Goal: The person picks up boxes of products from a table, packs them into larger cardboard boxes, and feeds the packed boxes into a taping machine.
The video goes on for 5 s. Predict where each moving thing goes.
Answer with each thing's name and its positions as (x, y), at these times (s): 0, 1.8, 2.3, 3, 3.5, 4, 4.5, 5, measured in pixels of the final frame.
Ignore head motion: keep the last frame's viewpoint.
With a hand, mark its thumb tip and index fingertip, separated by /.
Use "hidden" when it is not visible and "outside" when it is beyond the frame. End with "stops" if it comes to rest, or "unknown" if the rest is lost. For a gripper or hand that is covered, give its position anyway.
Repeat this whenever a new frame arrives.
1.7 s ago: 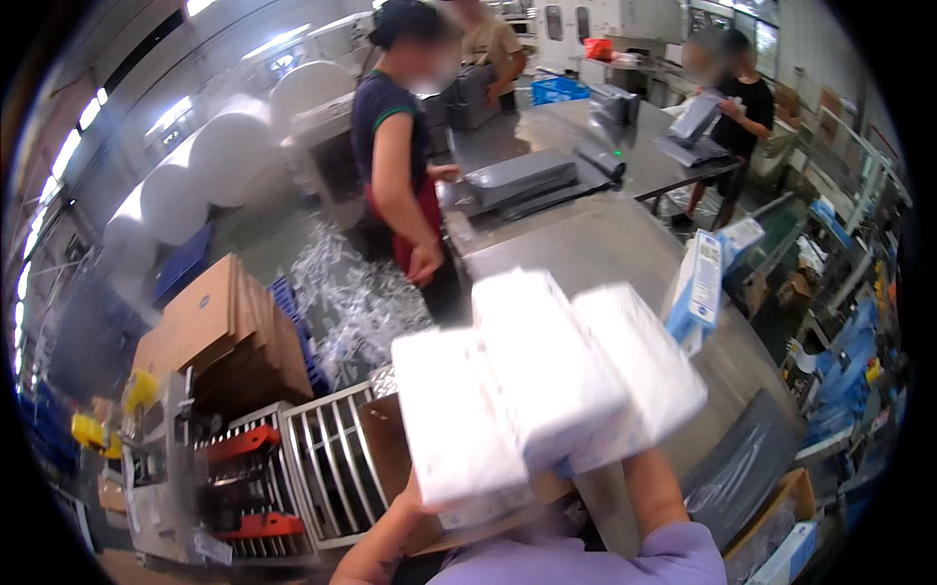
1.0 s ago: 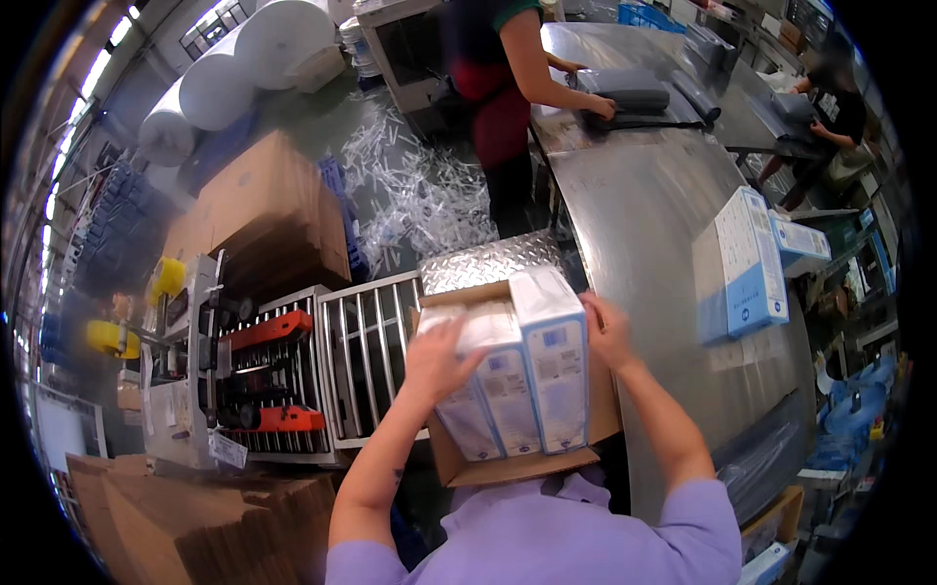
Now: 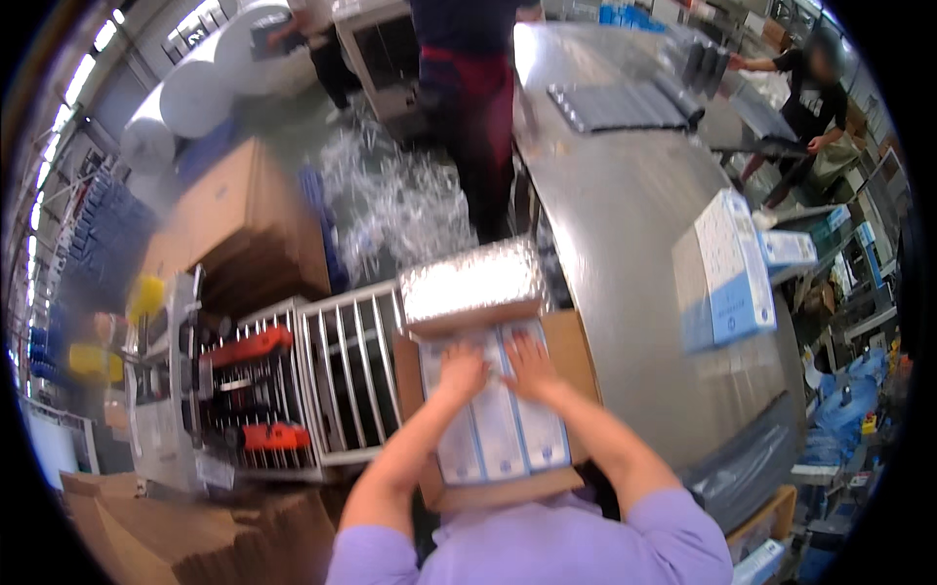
brown cardboard box: (498, 417) (397, 418) (264, 377) (196, 455) (196, 455) (196, 455) hidden hidden
brown cardboard box: hidden outside outside outside hidden (168, 454) (444, 392) (469, 377)
left hand: (483, 369)/(477, 357) (375, 384)/(371, 394) (317, 371)/(296, 359) (193, 571)/(169, 558) unknown
right hand: (504, 376)/(509, 349) (531, 391)/(536, 388) (332, 347)/(348, 345) (496, 406)/(498, 397) (496, 405)/(498, 401) (479, 451)/(463, 392) (510, 397)/(533, 382) (573, 327)/(581, 328)

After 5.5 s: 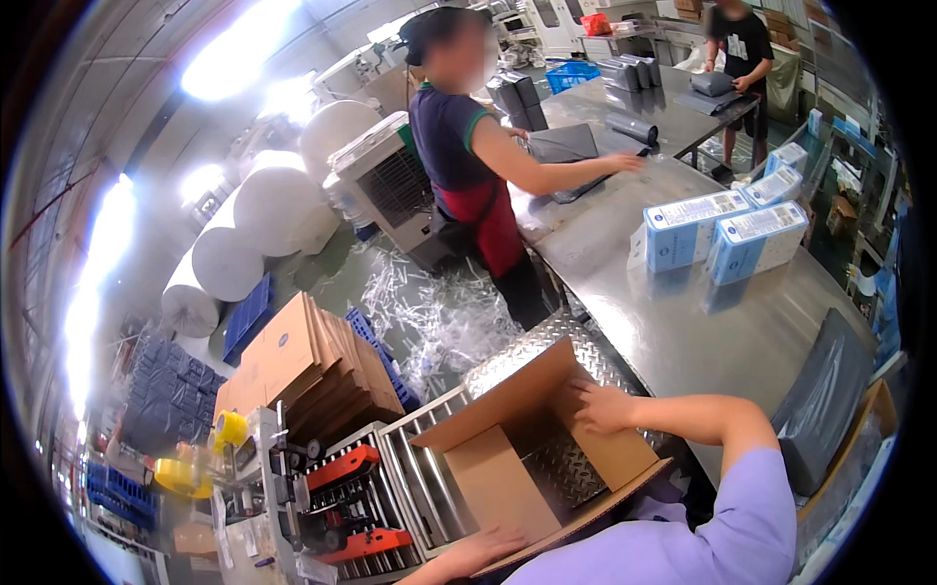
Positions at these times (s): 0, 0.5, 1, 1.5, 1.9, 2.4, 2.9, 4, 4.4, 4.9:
brown cardboard box: (534, 453) (531, 470) (566, 453) (501, 458) (534, 447) (546, 446) (558, 444) (598, 419) stops
blue-and-white product pack: (786, 158) (786, 158) (786, 158) (786, 158) (786, 158) (786, 158) (732, 157) (732, 233) (705, 273) (695, 246)
blue-and-white product pack: (758, 241) (758, 241) (758, 241) (758, 241) (758, 241) (758, 241) (758, 241) (758, 241) (709, 336) (679, 308)
blue-and-white product pack: (772, 190) (772, 190) (772, 190) (772, 190) (772, 190) (772, 190) (772, 190) (794, 237) (760, 284) (733, 260)
left hand: (503, 554)/(522, 538) (472, 504)/(481, 515) (474, 501)/(491, 500) (426, 513)/(413, 491) (489, 494)/(473, 480) (505, 500)/(499, 487) (524, 465)/(495, 445) (673, 376)/(676, 330) (650, 316)/(665, 332) (655, 421)/(614, 326)
right hand: (584, 429)/(579, 417) (545, 467)/(541, 435) (639, 389)/(630, 382) (634, 386)/(616, 409) (585, 413)/(571, 385) (622, 447)/(621, 434) (635, 220)/(633, 212) (763, 275)/(773, 248) (763, 293)/(746, 303) (687, 335)/(661, 349)

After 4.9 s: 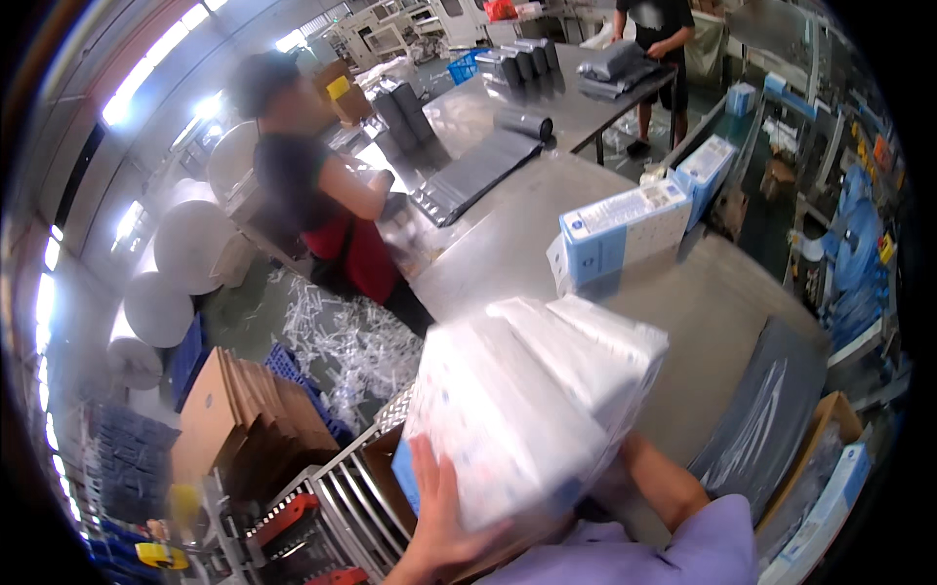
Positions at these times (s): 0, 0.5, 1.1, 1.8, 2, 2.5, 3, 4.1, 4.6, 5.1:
blue-and-white product pack: (490, 424) (420, 507) hidden hidden hidden (475, 524) (475, 524) (475, 524) hidden hidden
blue-and-white product pack: (556, 373) (469, 492) (485, 495) (499, 497) (499, 497) (499, 497) (499, 497) (499, 497) hidden hidden
blue-and-white product pack: (608, 351) (486, 468) (504, 476) (519, 483) (519, 483) (519, 483) (519, 483) (519, 483) hidden hidden
blue-and-white product pack: (704, 173) (704, 173) (704, 173) (704, 173) (704, 173) (704, 173) (704, 173) (653, 284) (585, 343) (544, 371)
blue-and-white product pack: hidden hidden hidden (734, 135) (734, 135) (734, 135) (734, 135) (734, 135) (674, 210) (658, 350)
left hand: (511, 524)/(439, 450) (436, 541)/(414, 524) (446, 476)/(440, 477) (504, 457)/(483, 445) (541, 515)/(530, 491) (487, 471)/(486, 452) (418, 499)/(400, 489) (411, 506)/(396, 499) (599, 417)/(572, 381) (571, 448)/(541, 411)
right hand: (577, 387)/(549, 402) (510, 443)/(505, 438) (460, 474)/(457, 461) (802, 512)/(814, 502) (732, 557)/(745, 556) (735, 554)/(735, 551) (782, 471)/(793, 459) (709, 305)/(716, 259) (665, 250)/(682, 218) (638, 407)/(635, 374)

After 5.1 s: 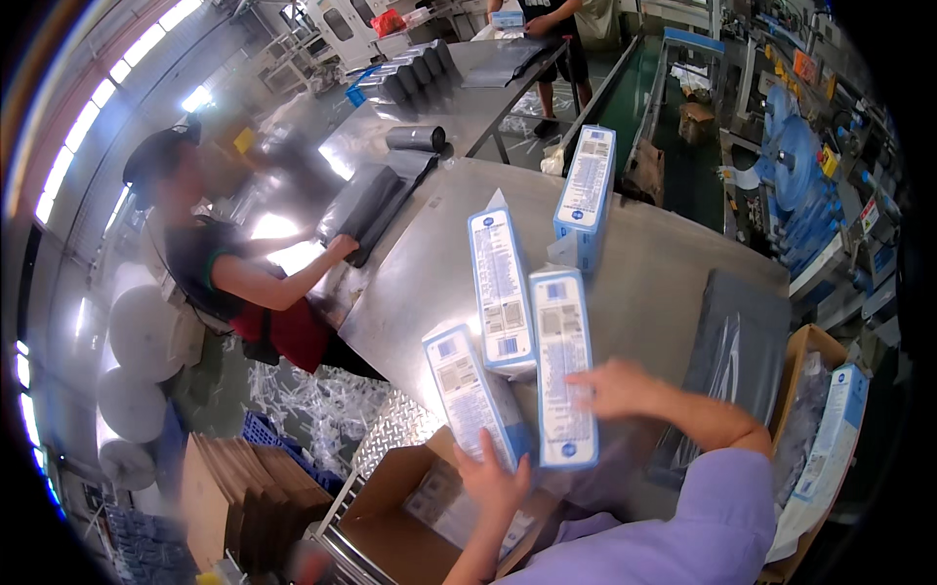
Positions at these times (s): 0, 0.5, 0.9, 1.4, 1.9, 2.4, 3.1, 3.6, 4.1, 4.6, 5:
brown cardboard box: (436, 512) (436, 512) (436, 512) (436, 512) (436, 512) (436, 512) (436, 512) (413, 547) (437, 538) (442, 520) (404, 565)
blue-and-white product pack: (471, 395) (502, 425) (545, 371) (543, 407) (476, 452) (407, 552) (453, 543) (430, 539) hidden hidden hidden
blue-and-white product pack: (564, 366) (590, 393) (590, 393) (590, 416) (523, 436) (424, 536) (465, 526) (446, 521) hidden hidden hidden
blue-and-white product pack: (586, 190) (593, 197) (659, 254) (651, 411) (580, 391) (455, 505) (488, 500) (473, 500) hidden hidden hidden
left hand: (525, 459)/(483, 431) (536, 507)/(520, 475) (542, 453)/(549, 416) (535, 433)/(512, 401) (454, 465)/(462, 444) (416, 584)/(399, 572) (400, 488)/(398, 487) (498, 580)/(503, 562) (369, 513)/(370, 511) (410, 492)/(413, 493) (386, 569)/(394, 570)
right hand: (581, 406)/(571, 373) (579, 230)/(581, 228) (672, 325)/(672, 323) (688, 383)/(660, 384) (574, 354)/(558, 374) (475, 474)/(468, 479) (418, 491)/(412, 482) (391, 479)/(375, 463) (474, 505)/(458, 491) (544, 467)/(539, 470) (453, 514)/(448, 505)

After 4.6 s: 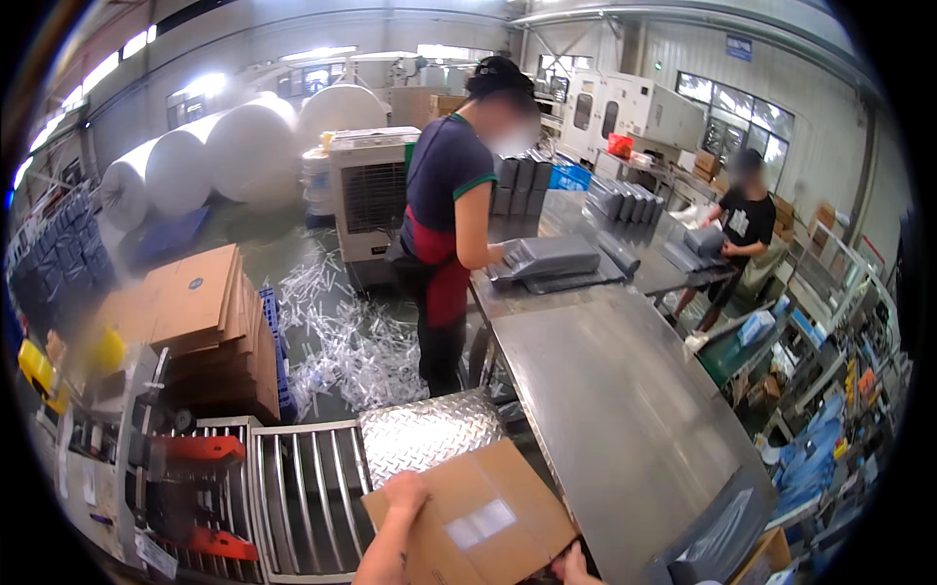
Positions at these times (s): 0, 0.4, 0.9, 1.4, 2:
brown cardboard box: (471, 519) (404, 540) (371, 528) (218, 482) (204, 482)
left hand: (416, 480)/(413, 484) (320, 525)/(320, 531) (314, 493)/(307, 504) (253, 483)/(230, 466) (217, 521)/(206, 500)
right hand: (564, 530)/(548, 534) (465, 523)/(459, 513) (466, 526)/(475, 522) (285, 475)/(291, 471) outside

